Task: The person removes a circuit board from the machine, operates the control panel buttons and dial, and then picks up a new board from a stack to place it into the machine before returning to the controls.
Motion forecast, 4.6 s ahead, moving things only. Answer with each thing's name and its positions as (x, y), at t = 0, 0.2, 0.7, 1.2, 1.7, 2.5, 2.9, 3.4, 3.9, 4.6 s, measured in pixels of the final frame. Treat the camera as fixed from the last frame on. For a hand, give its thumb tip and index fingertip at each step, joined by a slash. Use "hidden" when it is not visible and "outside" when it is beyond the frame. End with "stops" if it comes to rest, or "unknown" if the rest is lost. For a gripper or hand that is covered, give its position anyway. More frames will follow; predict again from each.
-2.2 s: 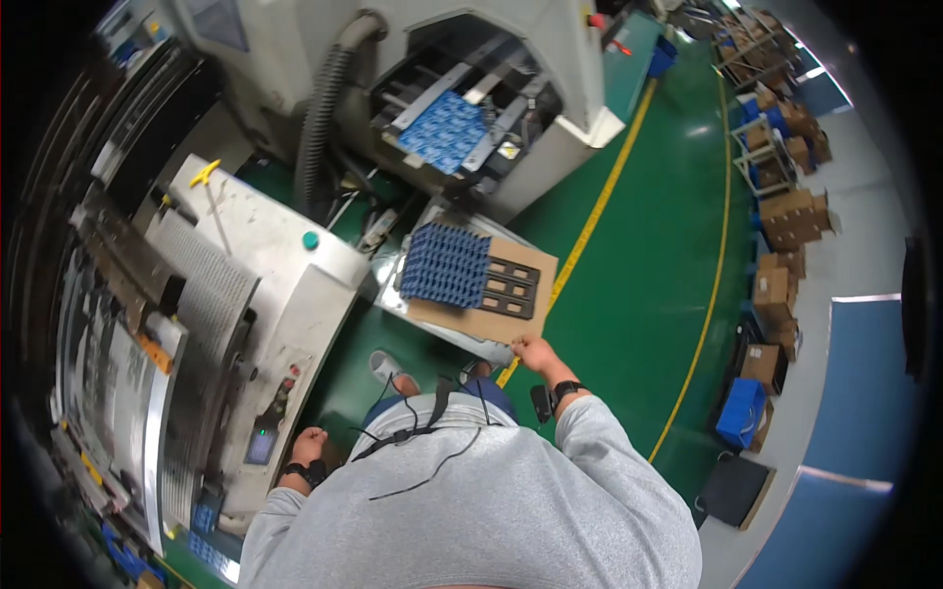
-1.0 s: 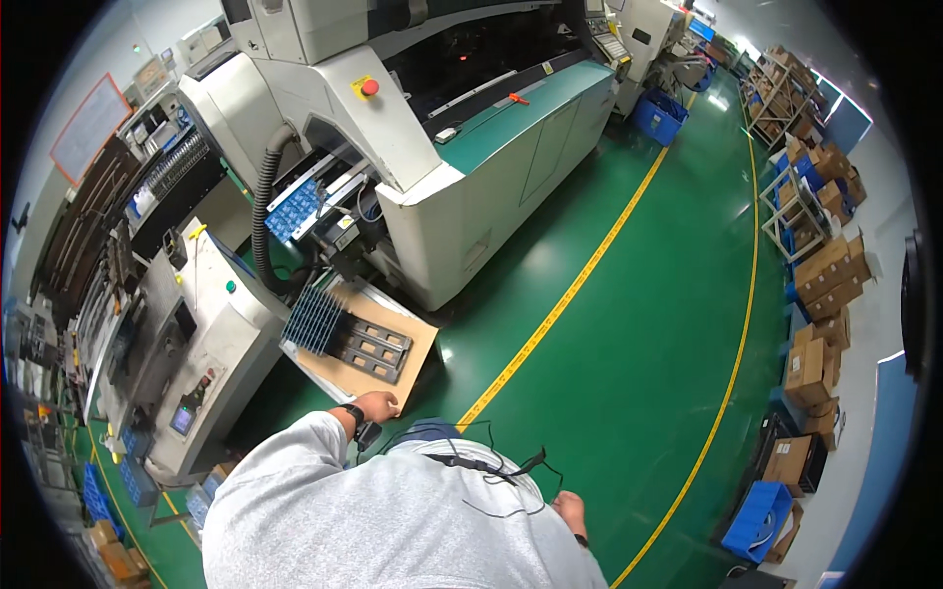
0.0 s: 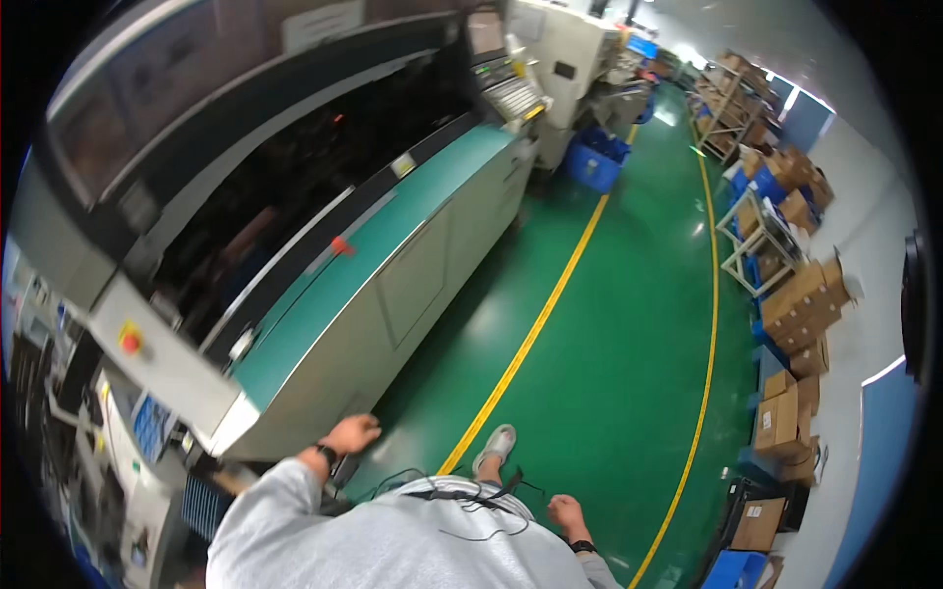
left hand: (380, 434)/(376, 426) (380, 429)/(372, 426) (289, 298)/(284, 302) (211, 322)/(205, 318) (211, 305)/(222, 314) (221, 325)/(214, 321) (184, 336)/(175, 340) (337, 312)/(324, 330) (352, 293)/(351, 307) (404, 230)/(399, 249)
right hand: (556, 496)/(553, 496) (572, 473)/(571, 476) (601, 355)/(599, 356) (552, 310)/(553, 314) (536, 281)/(536, 285) (526, 270)/(528, 274) (543, 249)/(544, 254) (571, 191)/(571, 195) (555, 113)/(560, 117) (540, 107)/(542, 111)

